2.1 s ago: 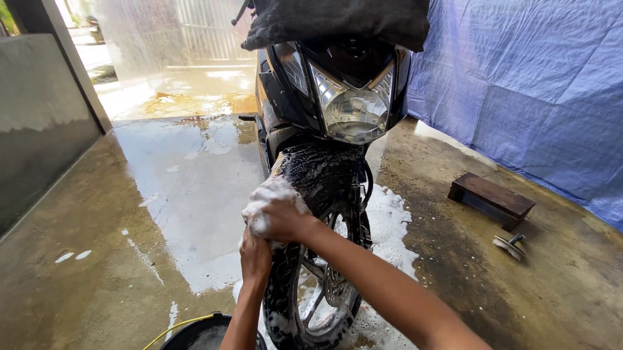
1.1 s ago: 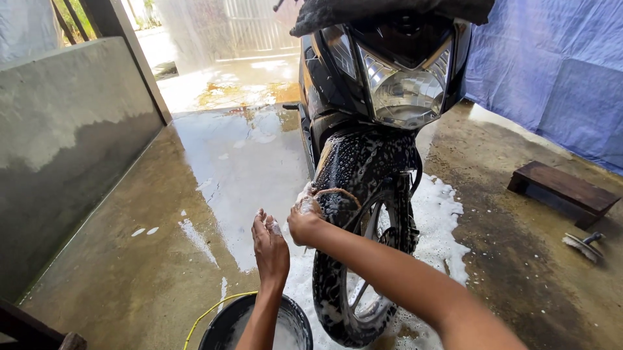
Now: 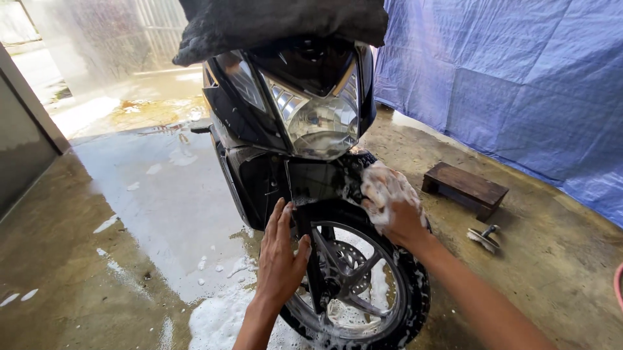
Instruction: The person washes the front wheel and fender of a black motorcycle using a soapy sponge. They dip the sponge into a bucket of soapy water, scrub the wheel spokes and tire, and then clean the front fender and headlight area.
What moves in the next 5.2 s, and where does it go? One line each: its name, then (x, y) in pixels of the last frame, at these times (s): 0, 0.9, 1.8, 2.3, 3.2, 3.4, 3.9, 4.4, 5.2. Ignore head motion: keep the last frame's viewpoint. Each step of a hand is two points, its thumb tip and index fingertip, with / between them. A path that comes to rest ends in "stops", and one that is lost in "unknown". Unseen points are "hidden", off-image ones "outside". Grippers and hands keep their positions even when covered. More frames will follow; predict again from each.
soapy orange sponge cloth: (386, 189) (346, 182) (304, 174) (392, 188) (378, 186) (385, 190) (304, 176) (409, 202) (373, 177)
motorcycle front wheel with black fender: (350, 277) (343, 273) (331, 270) stops
left hand: (306, 238)/(291, 205) (298, 216)/(278, 196) (303, 231)/(288, 199) (305, 241)/(291, 203) (296, 239)/(287, 200) (297, 240)/(289, 203) stops
right hand: (365, 199)/(367, 177) (330, 196)/(328, 182) (288, 193)/(286, 171) (375, 190)/(388, 178) (362, 188)/(368, 173) (370, 188)/(374, 171) (289, 195)/(289, 171) (397, 214)/(402, 188) (361, 177)/(364, 169)

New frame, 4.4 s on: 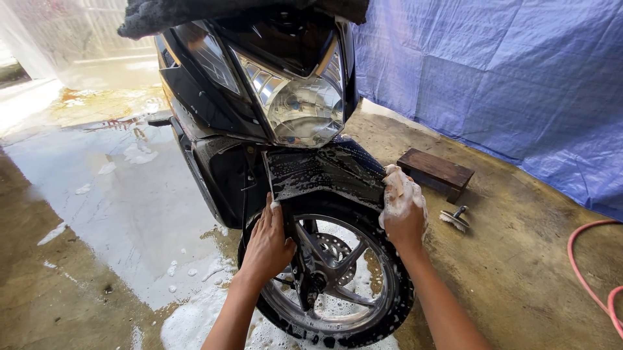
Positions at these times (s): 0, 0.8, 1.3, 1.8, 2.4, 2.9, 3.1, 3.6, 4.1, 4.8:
soapy orange sponge cloth: (400, 190) (366, 167) (363, 169) (338, 173) (355, 163) (295, 161) (338, 165) (356, 172) (368, 177) (309, 176)
right hand: (388, 203)/(393, 177) (354, 167)/(356, 158) (343, 168)/(351, 162) (321, 183)/(327, 165) (328, 177)/(350, 165) (275, 164)/(274, 149) (324, 171)/(334, 153) (327, 165)/(345, 157) (342, 188)/(354, 173) (283, 191)/(282, 160)

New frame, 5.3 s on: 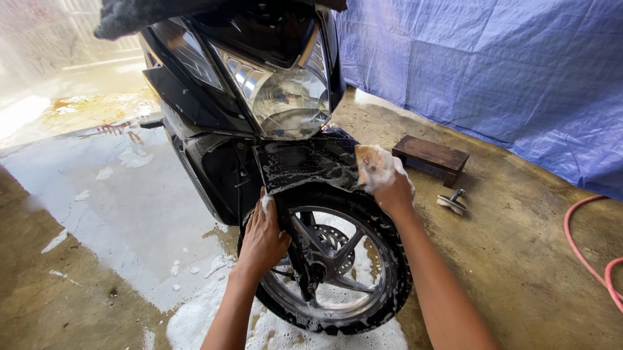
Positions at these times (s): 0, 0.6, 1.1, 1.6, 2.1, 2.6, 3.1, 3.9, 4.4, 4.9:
soapy orange sponge cloth: (377, 167) (298, 170) (385, 168) (288, 172) (366, 161) (347, 170) (316, 166) (313, 160) (339, 165) (287, 166)
left hand: (289, 235)/(271, 196) (286, 232)/(267, 194) (284, 234)/(268, 199) (285, 233)/(268, 199) (283, 234)/(268, 195) (283, 235)/(266, 194) (281, 236)/(269, 206) (284, 233)/(271, 209) (282, 235)/(268, 197) (280, 234)/(264, 198)
right hand: (364, 166)/(377, 156) (275, 189)/(270, 163) (379, 175)/(381, 163) (263, 188)/(270, 158) (353, 161)/(366, 143) (330, 171)/(340, 143) (290, 177)/(296, 150) (287, 167)/(295, 135) (312, 183)/(327, 142) (266, 169)/(290, 129)

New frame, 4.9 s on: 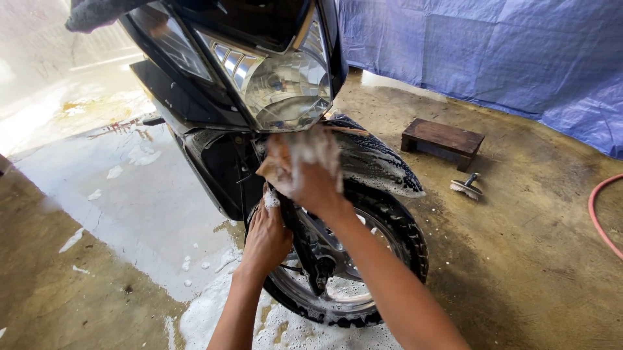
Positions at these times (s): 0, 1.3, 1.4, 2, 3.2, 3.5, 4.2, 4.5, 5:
soapy orange sponge cloth: (294, 160) (284, 163) (310, 160) (373, 160) (353, 150) (297, 160) (412, 180) (353, 157) (266, 199)
left hand: (290, 230)/(273, 194) (288, 232)/(270, 195) (289, 232)/(270, 192) (292, 230)/(274, 189) (292, 233)/(272, 188) (289, 233)/(273, 191) (288, 230)/(274, 189) (284, 231)/(274, 187) (243, 242)/(236, 205)
right hand: (272, 164)/(294, 121) (266, 176)/(263, 158) (279, 166)/(280, 147) (346, 160)/(360, 135) (324, 142)/(350, 119) (267, 182)/(266, 139) (391, 174)/(402, 156) (331, 168)/(345, 134) (239, 221)/(257, 194)

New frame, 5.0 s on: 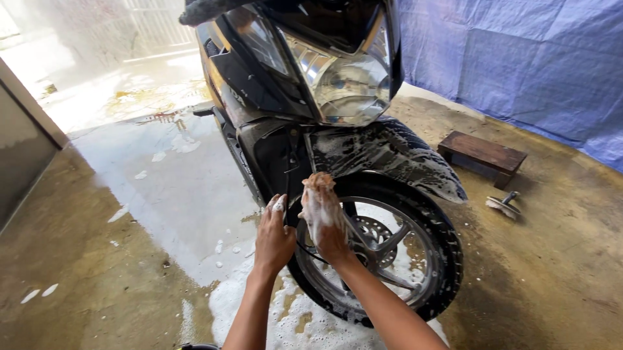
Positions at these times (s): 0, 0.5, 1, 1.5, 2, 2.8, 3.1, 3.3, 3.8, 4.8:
soapy orange sponge cloth: (319, 191) (321, 194) (325, 215) (325, 195) (342, 235) (334, 242) (346, 258) (352, 259) (335, 218) (329, 203)
left hand: (288, 230)/(285, 195) (294, 246)/(277, 215) (282, 226)/(296, 231) (297, 239)/(300, 234) (301, 243)/(302, 239) (300, 247)/(300, 236) stops
right hand: (291, 208)/(312, 184) (310, 188)/(326, 187) (305, 213)/(322, 205) (310, 192)/(316, 189) (331, 244)/(338, 226) (333, 231)/(334, 234) (339, 266)/(341, 256) (341, 257)/(346, 248) (331, 228)/(337, 212) (319, 218)/(315, 199)

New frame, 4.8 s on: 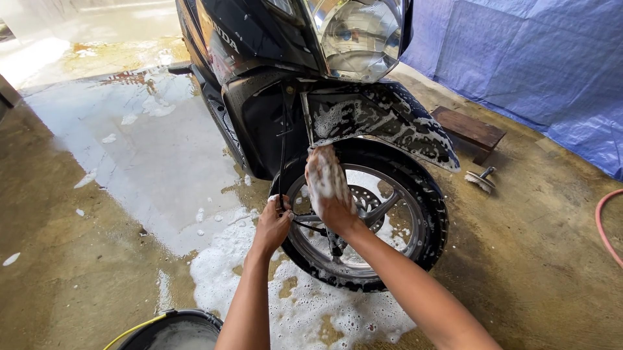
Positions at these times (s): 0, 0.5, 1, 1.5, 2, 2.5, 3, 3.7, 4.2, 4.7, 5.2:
soapy orange sponge cloth: (322, 167) (316, 171) (312, 150) (301, 140) (297, 99) (301, 97) (298, 107) (307, 130) (319, 163) (307, 155) (326, 193)
right hand: (311, 183)/(308, 163) (311, 190)/(303, 172) (302, 160)/(295, 143) (306, 165)/(300, 150) (306, 146)/(299, 118) (306, 141)/(306, 120) (314, 148)/(300, 125) (315, 169)/(324, 149) (310, 183)/(309, 170) (306, 160)/(313, 153) (318, 200)/(329, 182)

